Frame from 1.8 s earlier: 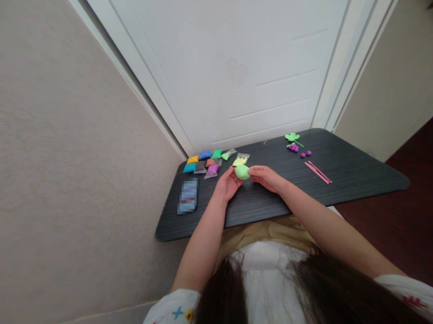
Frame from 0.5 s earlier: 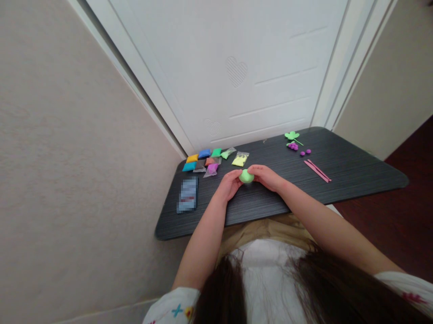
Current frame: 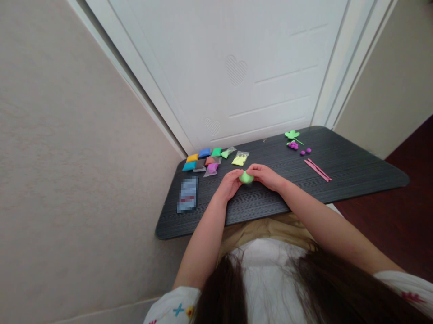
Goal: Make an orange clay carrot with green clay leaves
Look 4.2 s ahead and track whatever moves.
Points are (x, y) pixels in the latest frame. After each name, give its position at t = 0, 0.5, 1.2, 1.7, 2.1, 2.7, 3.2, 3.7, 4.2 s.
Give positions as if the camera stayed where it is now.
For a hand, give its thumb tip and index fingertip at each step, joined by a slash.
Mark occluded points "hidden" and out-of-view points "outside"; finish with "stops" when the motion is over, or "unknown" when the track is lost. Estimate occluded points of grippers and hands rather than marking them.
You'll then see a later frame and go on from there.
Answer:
left hand: (243, 172)/(244, 174) (240, 171)/(241, 170) (243, 172)/(244, 173) (244, 172)/(244, 173) (240, 171)/(241, 171) (242, 173)/(244, 173) (240, 171)/(241, 171) (239, 171)/(242, 169) (222, 164)/(229, 165)

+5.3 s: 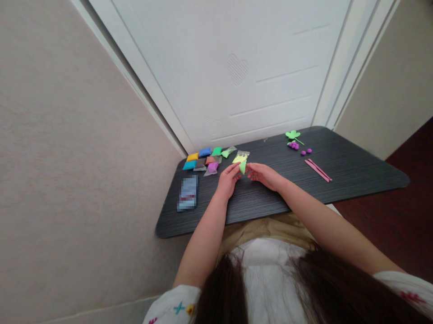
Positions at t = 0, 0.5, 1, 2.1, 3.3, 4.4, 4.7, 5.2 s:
light green clay cone: (243, 167) (228, 167) (230, 168) (247, 172) (246, 173) (246, 174) (246, 173) (244, 170)
left hand: (239, 168)/(240, 164) (225, 164)/(230, 166) (227, 164)/(231, 168) (244, 171)/(245, 169) (242, 170)/(245, 168) (239, 167)/(245, 169) (239, 170)/(242, 166) (238, 169)/(238, 165)

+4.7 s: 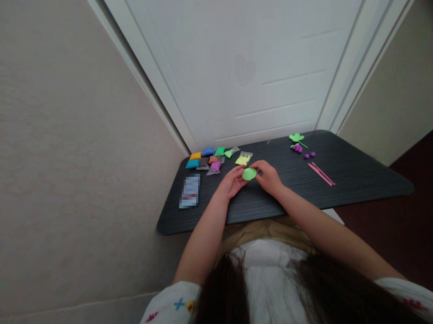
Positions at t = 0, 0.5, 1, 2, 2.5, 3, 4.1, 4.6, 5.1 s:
left hand: (242, 171)/(245, 166) (241, 170)/(242, 165) (245, 173)/(245, 166) (244, 172)/(244, 165) (245, 173)/(246, 165) (246, 174)/(246, 164) (234, 173)/(235, 163) (222, 159)/(224, 155) unknown
right hand: (254, 173)/(249, 168) (253, 167)/(250, 169) (253, 170)/(250, 171) (252, 172)/(249, 170) (253, 171)/(250, 168) (253, 170)/(250, 168) (255, 170)/(252, 170) (254, 176)/(247, 167) (247, 179)/(245, 174)

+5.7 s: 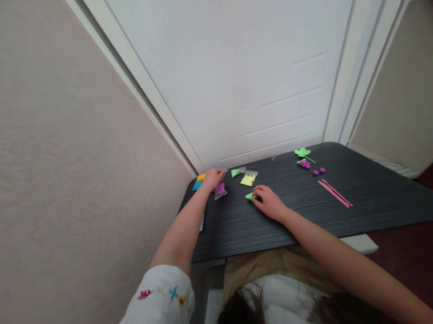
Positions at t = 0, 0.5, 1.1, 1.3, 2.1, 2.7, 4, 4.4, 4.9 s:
orange clay packet: (223, 173) (237, 193) (243, 210) (248, 210) (246, 190) (245, 192) (255, 185) (244, 188) (248, 186)
left hand: (224, 173)/(225, 177) (234, 183)/(236, 184) (252, 198)/(253, 198) (254, 197)/(255, 196) (247, 190)/(246, 189) (245, 188)/(243, 185) (253, 193)/(256, 194) (252, 194)/(253, 198) (252, 194)/(254, 199)
right hand: (255, 200)/(253, 198) (255, 199)/(255, 196) (255, 193)/(253, 192) (257, 192)/(256, 194) (259, 186)/(257, 189) (258, 192)/(258, 196) (258, 194)/(257, 195) (256, 197)/(251, 197) (259, 189)/(258, 190)

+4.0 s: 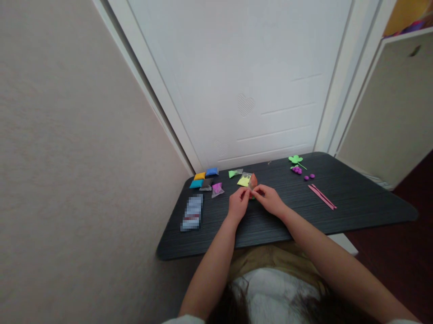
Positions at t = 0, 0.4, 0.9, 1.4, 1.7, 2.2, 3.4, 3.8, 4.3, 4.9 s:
orange clay packet: (252, 184) (243, 186) (247, 184) (246, 182) (250, 182) (249, 182) (248, 187) (247, 188) (249, 190) (249, 186)
left hand: (250, 192)/(252, 193) (248, 193)/(249, 197) (248, 193)/(250, 198) (250, 193)/(250, 194) (247, 192)/(244, 184) (249, 192)/(248, 185) (245, 188)/(246, 187) (243, 187)/(240, 182) (244, 187)/(244, 188) (250, 192)/(251, 188)
right hand: (254, 193)/(253, 195) (252, 196)/(248, 195) (255, 189)/(254, 189) (254, 194)/(251, 193) (252, 195)/(249, 193) (256, 191)/(252, 188) (259, 187)/(260, 184) (256, 190)/(253, 186) (259, 187)/(255, 185) (254, 192)/(252, 188)

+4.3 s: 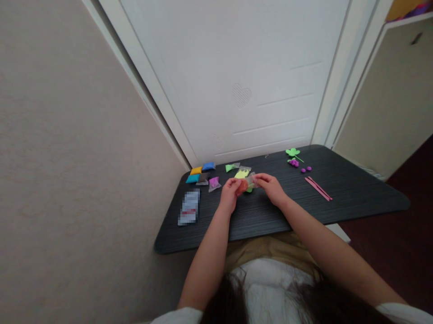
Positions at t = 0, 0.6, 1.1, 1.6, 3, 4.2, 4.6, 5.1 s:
left hand: (241, 181)/(241, 182) (247, 186)/(248, 182) (248, 188)/(249, 186) (247, 186)/(248, 186) stops
right hand: (256, 181)/(252, 178) (251, 186)/(249, 181) (251, 189)/(249, 187) (252, 186)/(250, 188) (249, 189)/(245, 186) (252, 184)/(246, 182) (252, 185)/(250, 187) (252, 185)/(250, 188)

